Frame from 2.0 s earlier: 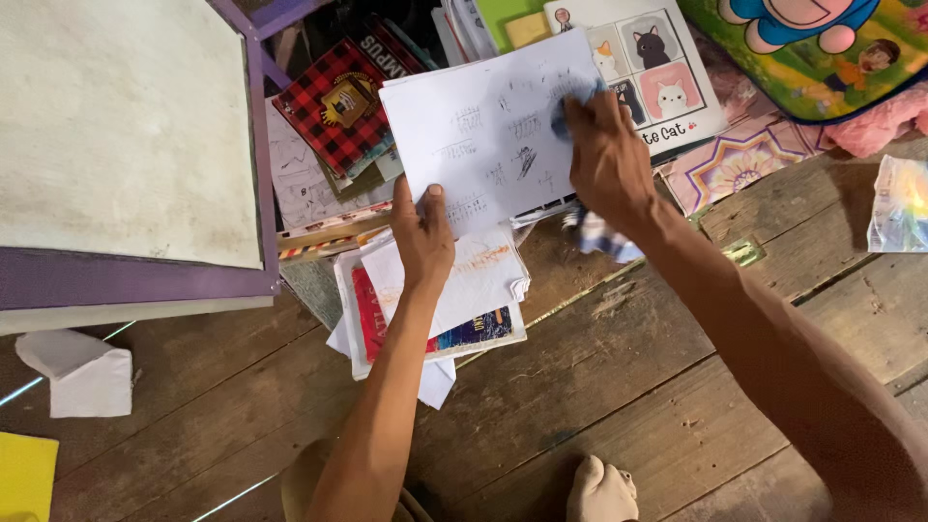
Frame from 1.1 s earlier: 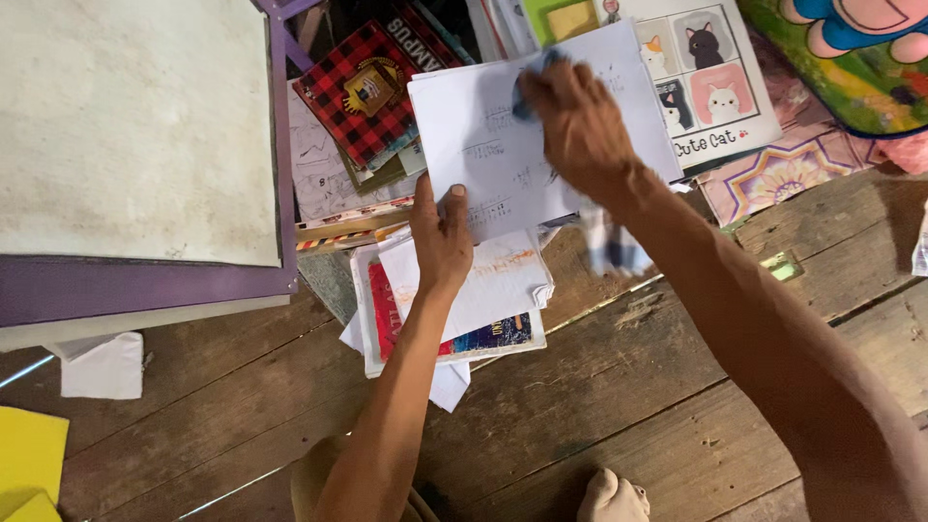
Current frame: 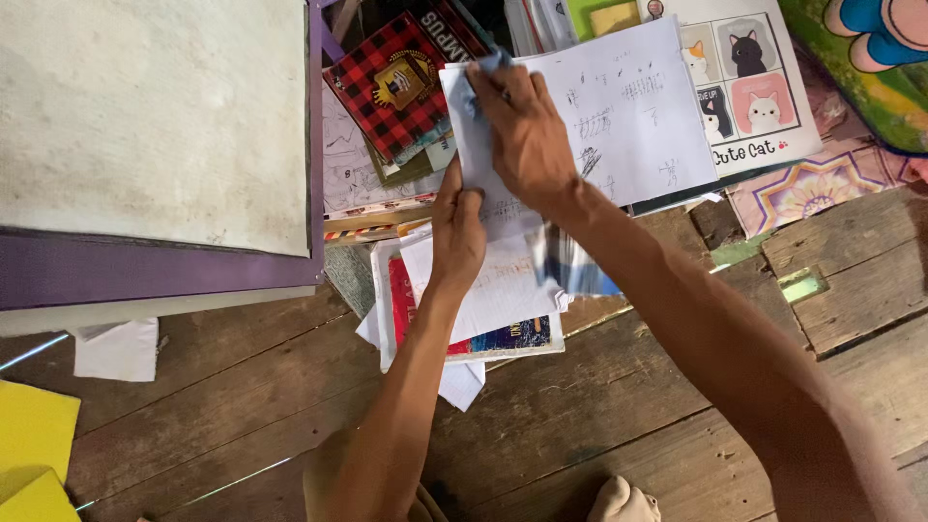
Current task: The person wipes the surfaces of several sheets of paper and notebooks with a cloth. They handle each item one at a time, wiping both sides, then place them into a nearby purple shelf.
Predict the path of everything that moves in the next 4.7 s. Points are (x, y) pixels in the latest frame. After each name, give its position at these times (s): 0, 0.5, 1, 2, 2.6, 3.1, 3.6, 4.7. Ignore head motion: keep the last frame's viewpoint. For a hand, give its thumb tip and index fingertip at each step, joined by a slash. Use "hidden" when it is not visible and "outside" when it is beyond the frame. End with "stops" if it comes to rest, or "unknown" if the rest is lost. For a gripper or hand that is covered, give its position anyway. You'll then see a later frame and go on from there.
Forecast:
blue plaid cloth: (566, 258) (560, 272) (619, 250) (633, 232) (660, 221) (619, 231) (557, 170) (624, 260)
white paper booklet with pencil writing: (580, 125) (569, 127) (557, 135) (554, 135) (569, 131) (573, 124) (537, 133) (594, 120)
left hand: (470, 196)/(469, 147) (473, 194)/(477, 149) (480, 195)/(481, 166) (486, 188)/(489, 171) (487, 190)/(490, 159) (470, 198)/(465, 163) (458, 197)/(463, 157) (516, 192)/(510, 159)
right hand: (499, 114)/(476, 67) (569, 170)/(552, 128) (672, 158)/(667, 131) (662, 102)/(667, 64) (604, 76)/(591, 66) (493, 180)/(476, 137) (537, 228)/(550, 167) (691, 172)/(697, 165)

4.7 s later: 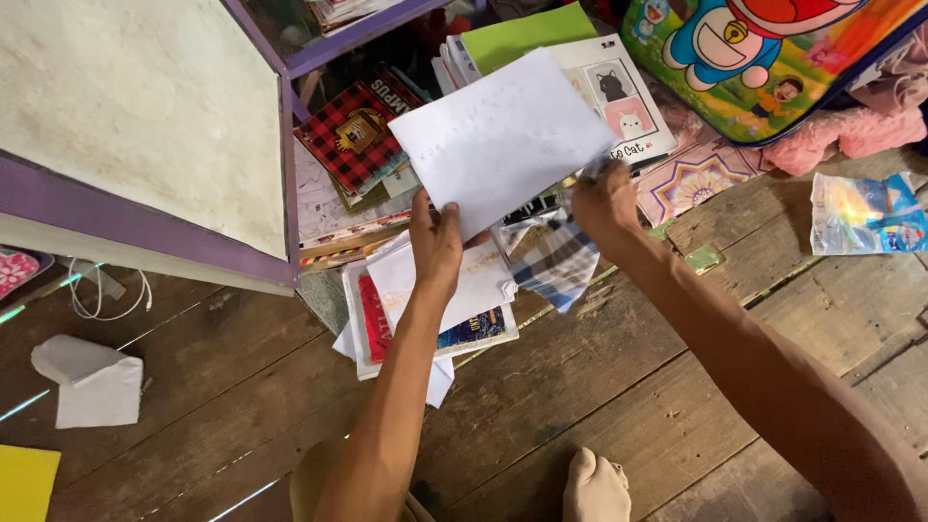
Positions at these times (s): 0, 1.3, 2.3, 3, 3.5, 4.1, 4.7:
blue plaid cloth: (554, 258) (571, 240) (529, 252) (543, 231) (565, 234) (574, 234) (560, 236)
left hand: (452, 203)/(445, 180) (453, 213)/(448, 170) (447, 216)/(433, 168) (442, 212)/(432, 166) (435, 210)/(419, 164) (439, 211)/(422, 166) (434, 206)/(423, 162)
right hand: (589, 179)/(594, 174) (577, 159)/(574, 150) (483, 153)/(465, 134) (520, 140)/(498, 123) (582, 165)/(564, 138) (574, 158)/(563, 152) (528, 157)/(514, 152)

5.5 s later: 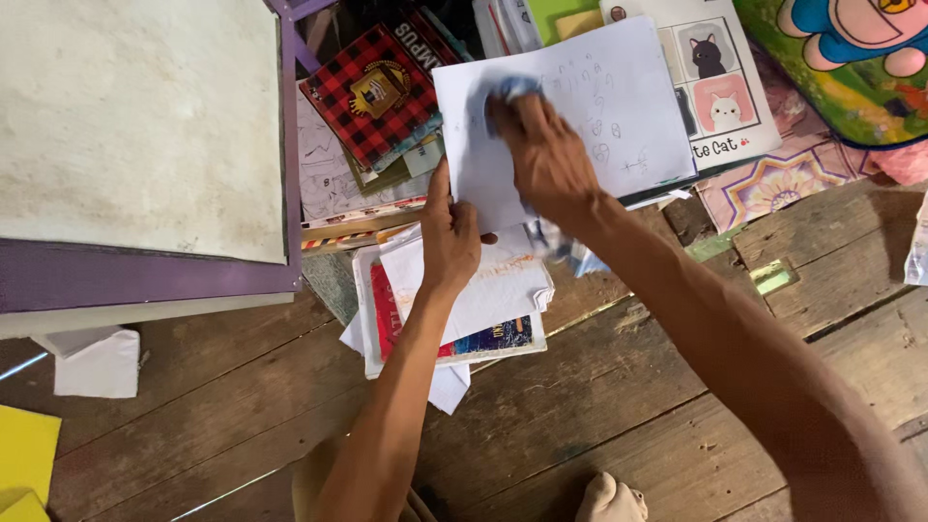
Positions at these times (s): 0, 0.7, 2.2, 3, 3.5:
blue plaid cloth: (563, 246) (534, 250) (597, 230) (615, 230) (605, 220)
white paper booklet with pencil writing: (566, 122) (569, 124) (540, 128) (549, 126) (540, 130)
left hand: (464, 203)/(449, 145) (465, 212)/(455, 153) (466, 216)/(451, 155) (465, 188)/(445, 122) (461, 193)/(445, 133)
right hand: (523, 137)/(495, 103) (495, 113)/(470, 69) (622, 123)/(621, 108) (579, 69)/(573, 72) (590, 86)/(590, 75)

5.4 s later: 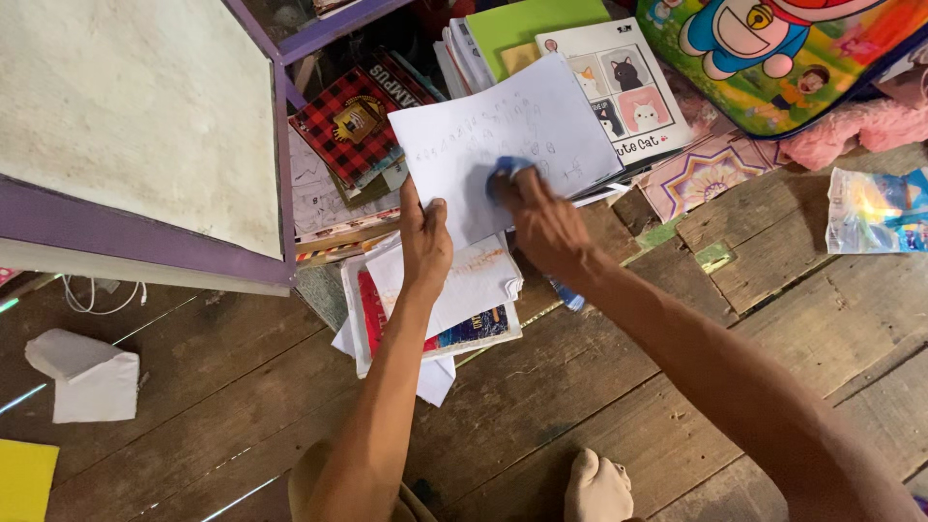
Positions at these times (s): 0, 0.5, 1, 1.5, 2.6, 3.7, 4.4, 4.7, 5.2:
blue plaid cloth: (512, 177) (563, 239) (572, 230) (569, 241) (430, 151) (534, 229) (525, 156) (489, 166) (483, 123)
white paper booklet with pencil writing: (505, 148) (492, 150) (488, 148) (498, 148) (485, 136) (492, 105) (479, 112) (482, 117) (483, 121)
left hand: (439, 200)/(425, 160) (426, 197)/(420, 162) (423, 191)/(418, 159) (424, 194)/(420, 167) (410, 197)/(400, 149) (428, 188)/(422, 178) (451, 181)/(438, 160) (453, 190)/(439, 160) (454, 198)/(441, 167)
right hand: (532, 207)/(531, 174) (581, 154)/(573, 130) (578, 140)/(565, 112) (532, 147)/(519, 131) (441, 188)/(421, 157) (570, 95)/(574, 117) (537, 189)/(541, 168) (512, 201)/(499, 181) (494, 152)/(473, 135)

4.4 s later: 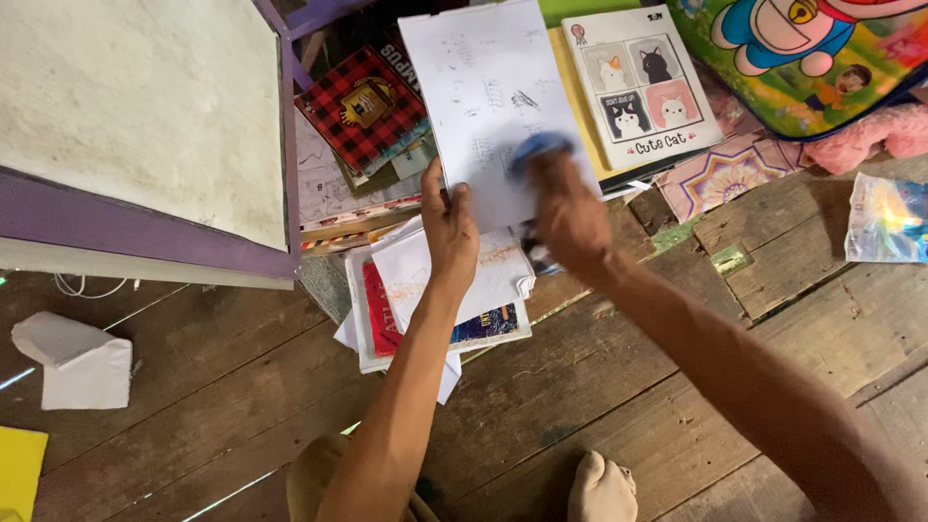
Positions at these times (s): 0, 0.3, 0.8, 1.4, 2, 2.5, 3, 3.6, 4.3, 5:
blue plaid cloth: (539, 157) (503, 167) (500, 122) (542, 243) (533, 218) (475, 196) (464, 106) (448, 80) (436, 66) (438, 56)
white paper booklet with pencil writing: (496, 110) (500, 115) (499, 119) (501, 118) (423, 77) (429, 28) outside outside outside outside
left hand: (464, 182)/(450, 159) (466, 191)/(452, 159) (466, 199)/(454, 166) (463, 199)/(455, 166) (398, 158)/(373, 126) (385, 109)/(346, 75) (389, 31)/(334, 1) (390, 15)/outside outside outside
right hand: (551, 191)/(555, 170) (525, 203)/(512, 182) (510, 152)/(489, 134) (497, 127)/(472, 108) (537, 113)/(550, 150) (508, 110)/(494, 113) (488, 12)/(487, 9) outside outside outside

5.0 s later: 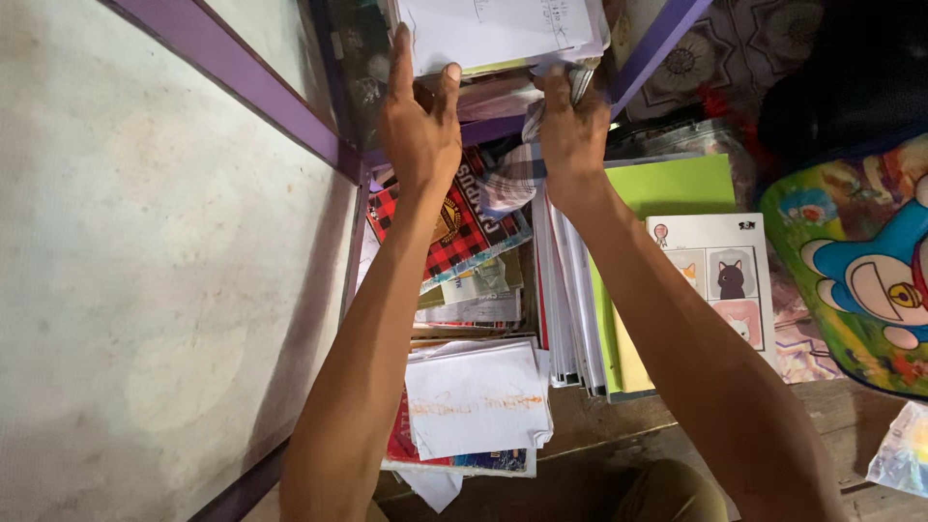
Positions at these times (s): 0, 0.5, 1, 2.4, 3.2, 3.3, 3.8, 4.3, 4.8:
blue plaid cloth: (516, 171) (524, 216) (540, 288) (535, 434) (514, 462) (509, 469) outside (463, 492) (477, 422)
white paper booklet with pencil writing: (496, 23) (473, 47) hidden hidden hidden hidden hidden hidden hidden
lined notebook with orange scribbles: (477, 397) (477, 397) (477, 397) (476, 381) (463, 375) (481, 387) (544, 405) (557, 414) (554, 425)
left hand: (461, 65)/(401, 26) (449, 177)/(408, 142) (453, 288)/(431, 257) (455, 398)/(418, 359) (390, 436)/(374, 400) (406, 450)/(393, 407) (437, 489)/(445, 440) (427, 512)/(436, 448) (416, 515)/(430, 458)
right hand: (558, 72)/(544, 76) (583, 128)/(563, 121) (611, 221)/(591, 210) (549, 456)/(556, 443) (524, 487)/(532, 484) (516, 492)/(521, 493) (521, 489)/(501, 454) outside/(465, 507) (524, 483)/(495, 436)

